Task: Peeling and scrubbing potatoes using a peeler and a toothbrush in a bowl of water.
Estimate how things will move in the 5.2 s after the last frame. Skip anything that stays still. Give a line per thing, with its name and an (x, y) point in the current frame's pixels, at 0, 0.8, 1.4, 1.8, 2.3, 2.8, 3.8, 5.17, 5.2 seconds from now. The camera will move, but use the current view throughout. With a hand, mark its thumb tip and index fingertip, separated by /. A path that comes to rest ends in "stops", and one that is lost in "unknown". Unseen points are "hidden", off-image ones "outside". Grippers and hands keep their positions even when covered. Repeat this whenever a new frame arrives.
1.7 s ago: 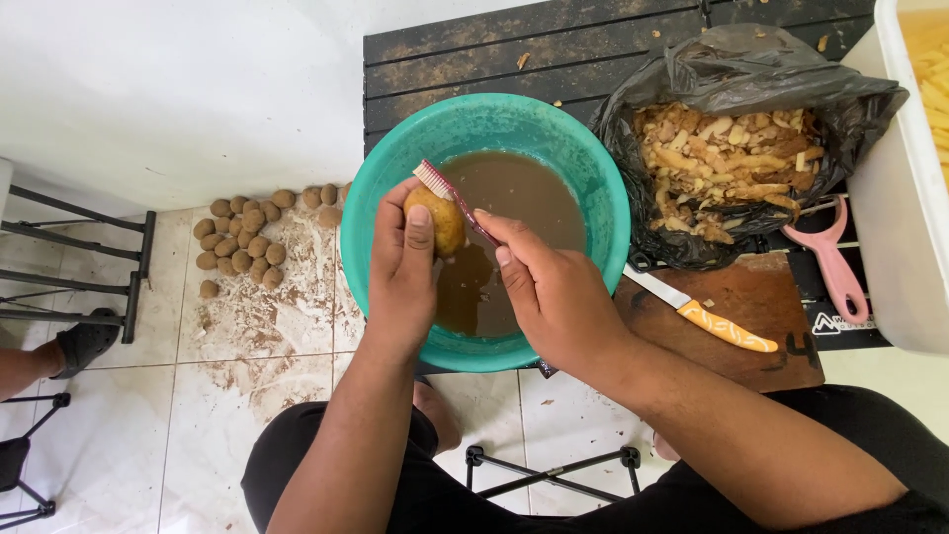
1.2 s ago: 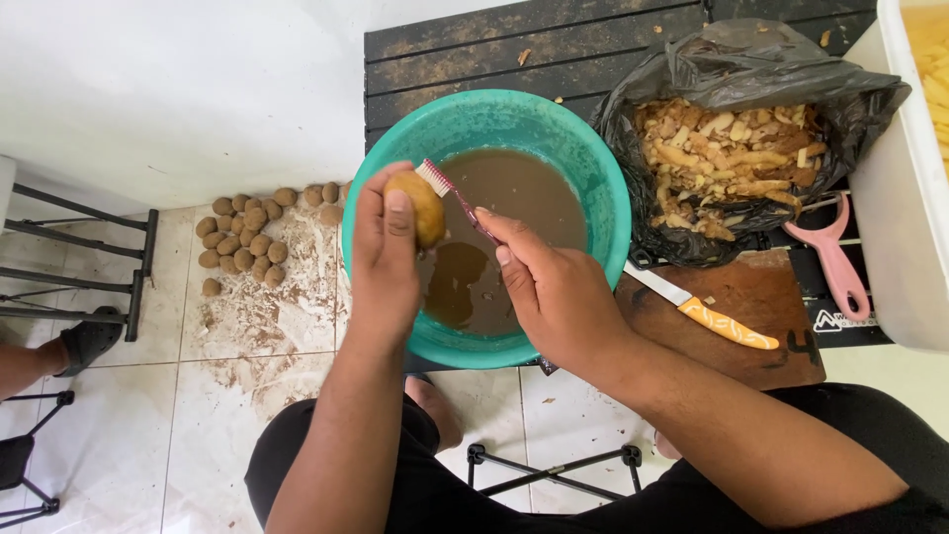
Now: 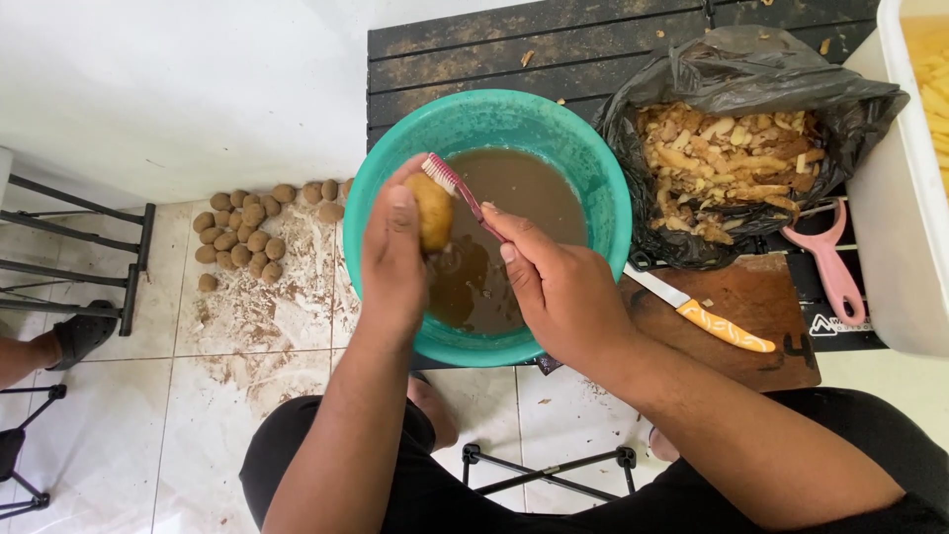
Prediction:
yellow-brown potato: (427, 211) (417, 203) (427, 218) (424, 218) (429, 223) (427, 227) (438, 230) (412, 217) (422, 221)
red-pink toothbrush: (479, 214) (519, 267) (485, 228) (494, 232) (501, 228) (490, 246) (494, 233) stops
left hand: (392, 188)/(424, 157) (381, 181)/(423, 162) (385, 183)/(454, 191) (382, 181)/(450, 190) (393, 183)/(460, 196) (382, 187)/(452, 199) (397, 190)/(463, 203) (374, 181)/(438, 187) (382, 183)/(443, 192)
right hand: (512, 245)/(478, 210) (533, 276)/(542, 289) (519, 229)/(490, 223) (516, 230)/(510, 247) (518, 225)/(534, 249) (511, 239)/(528, 260) (513, 228)/(532, 255) (512, 224)/(529, 250) (516, 218)/(534, 244)

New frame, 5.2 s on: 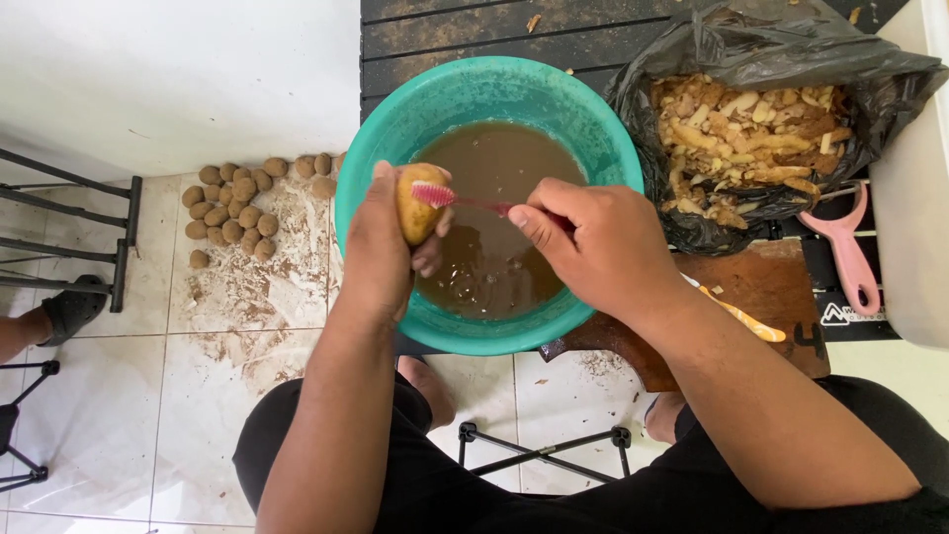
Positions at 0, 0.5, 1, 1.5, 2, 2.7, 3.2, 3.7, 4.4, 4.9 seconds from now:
yellow-brown potato: (420, 202) (410, 187) (403, 189) (440, 208) (462, 234) (477, 236) stops
red-pink toothbrush: (501, 209) (525, 266) (486, 223) (506, 222) (541, 210) (553, 204) (552, 208) (536, 226) (532, 231) (537, 223)
left hand: (375, 160)/(442, 169) (384, 152)/(417, 170) (373, 160)/(430, 162) (418, 170)/(465, 194) (442, 190)/(481, 213) (441, 183)/(499, 219) stops
right hand: (522, 199)/(539, 228) (524, 256)/(543, 274) (509, 216)/(515, 234) (524, 206)/(545, 221) (543, 174)/(585, 209) (558, 172)/(606, 212) (565, 172)/(611, 211) (554, 177)/(589, 219) (548, 184)/(587, 223) (547, 186)/(588, 220)

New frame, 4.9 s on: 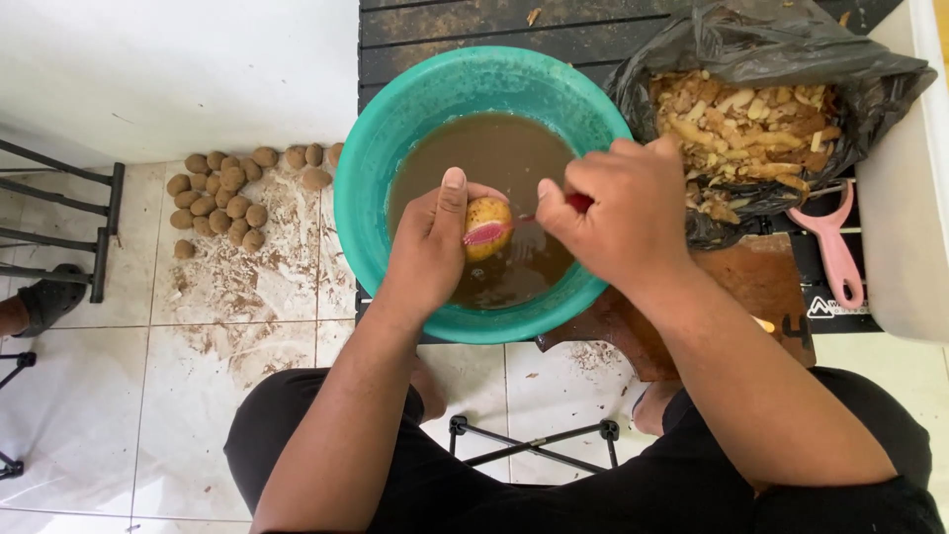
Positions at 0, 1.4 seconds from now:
red-pink toothbrush: (541, 212) (563, 167)
right hand: (552, 175)/(591, 210) (551, 148)/(606, 183)

